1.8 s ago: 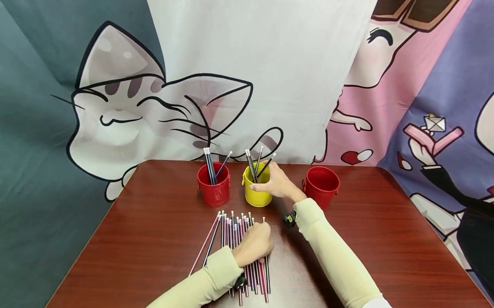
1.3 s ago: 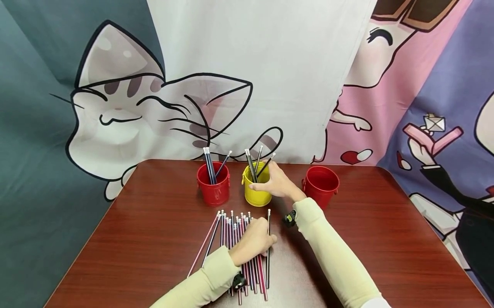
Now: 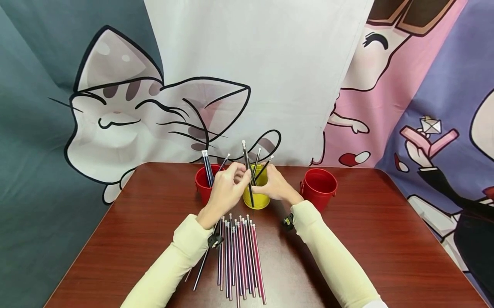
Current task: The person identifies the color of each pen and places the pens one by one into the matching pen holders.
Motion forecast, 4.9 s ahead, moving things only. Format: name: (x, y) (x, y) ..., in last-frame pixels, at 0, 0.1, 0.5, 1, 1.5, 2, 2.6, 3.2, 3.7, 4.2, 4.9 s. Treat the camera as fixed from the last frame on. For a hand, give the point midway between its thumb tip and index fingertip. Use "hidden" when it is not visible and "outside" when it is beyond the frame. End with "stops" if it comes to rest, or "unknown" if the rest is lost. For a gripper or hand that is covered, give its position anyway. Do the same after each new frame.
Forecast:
black pencil: (249, 174) (246, 168) (247, 157) (250, 164) (250, 170) (250, 170) hidden hidden hidden hidden hidden
red bucket pen holder: (319, 189) (319, 189) (319, 189) (319, 189) (319, 189) (319, 189) (319, 189) (319, 189) (319, 189) (315, 191) (309, 193)
left hand: (248, 173) (246, 166) (244, 156) (249, 166) (246, 173) (244, 175) (258, 218) (258, 243) (257, 258) stops
right hand: (254, 177) (254, 177) (253, 178) (253, 178) (253, 178) (253, 177) (253, 177) (260, 175) (292, 171) (315, 176) (308, 179)

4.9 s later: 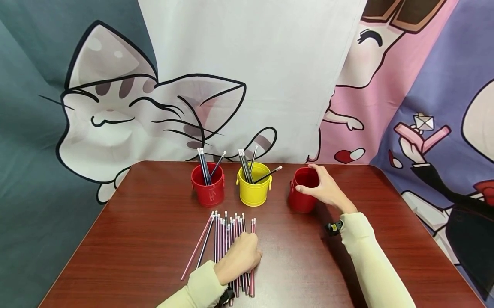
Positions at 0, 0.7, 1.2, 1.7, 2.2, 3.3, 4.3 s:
red pencil: (253, 257) (271, 214) (294, 173) (302, 160) (304, 165) (307, 171) (307, 171)
left hand: (254, 257) (271, 217) (292, 183) (303, 166) (304, 173) (274, 205) (258, 244)

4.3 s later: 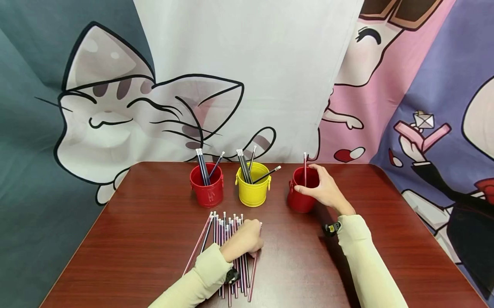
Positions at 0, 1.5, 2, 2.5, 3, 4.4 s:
red pencil: (255, 263) (270, 207) (282, 189) (292, 166) (302, 153) (295, 176)
left hand: (257, 245) (273, 204) (285, 189) (296, 168) (306, 157) (293, 182)

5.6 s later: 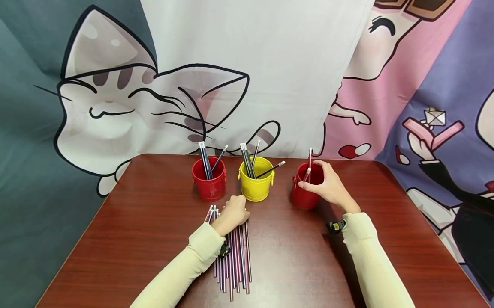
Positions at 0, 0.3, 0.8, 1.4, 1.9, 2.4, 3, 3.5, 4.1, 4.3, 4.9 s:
black pencil: (249, 247) (250, 248) (249, 245) (246, 224) (246, 194) (243, 164) (245, 155) (250, 163) (251, 167) (250, 166) hidden
left hand: (243, 214) (244, 215) (246, 215) (244, 195) (240, 169) (233, 145) (238, 130) (247, 149) (247, 161) (245, 165) (242, 176)
right hand: (308, 174) (308, 173) (316, 170) (268, 181) (259, 169) (258, 168) (258, 169) (258, 169) (258, 168) (261, 168) (273, 197)

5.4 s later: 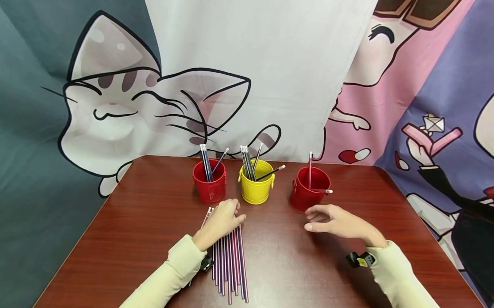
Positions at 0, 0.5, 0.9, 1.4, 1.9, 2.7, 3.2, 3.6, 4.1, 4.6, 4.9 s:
red pencil: (241, 252) (242, 252) (245, 253) (245, 252) (247, 253) (258, 238) (270, 193) (288, 176) (306, 156) (311, 167) (310, 170)
left hand: (240, 214) (239, 224) (240, 224) (239, 225) (242, 233) (254, 200) (269, 169) (290, 152) (306, 127) (314, 146) (310, 161)
right hand: (307, 222) (335, 202) (327, 182) (319, 179) (318, 176) (315, 179) stops

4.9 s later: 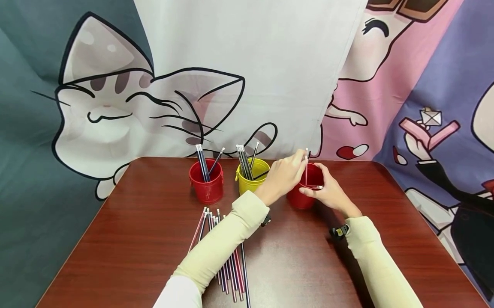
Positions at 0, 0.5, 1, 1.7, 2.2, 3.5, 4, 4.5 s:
red pencil: (303, 169) (316, 180) stops
blue striped pencil: (245, 271) (245, 271) (245, 271) (245, 271) (242, 270) (223, 175) (210, 150) (208, 167)
left hand: (306, 159) (289, 165) (242, 169) (201, 170) (205, 170) stops
right hand: (308, 177) (308, 177) (315, 179) (269, 239) (242, 252) (222, 160) (208, 136) (208, 165)

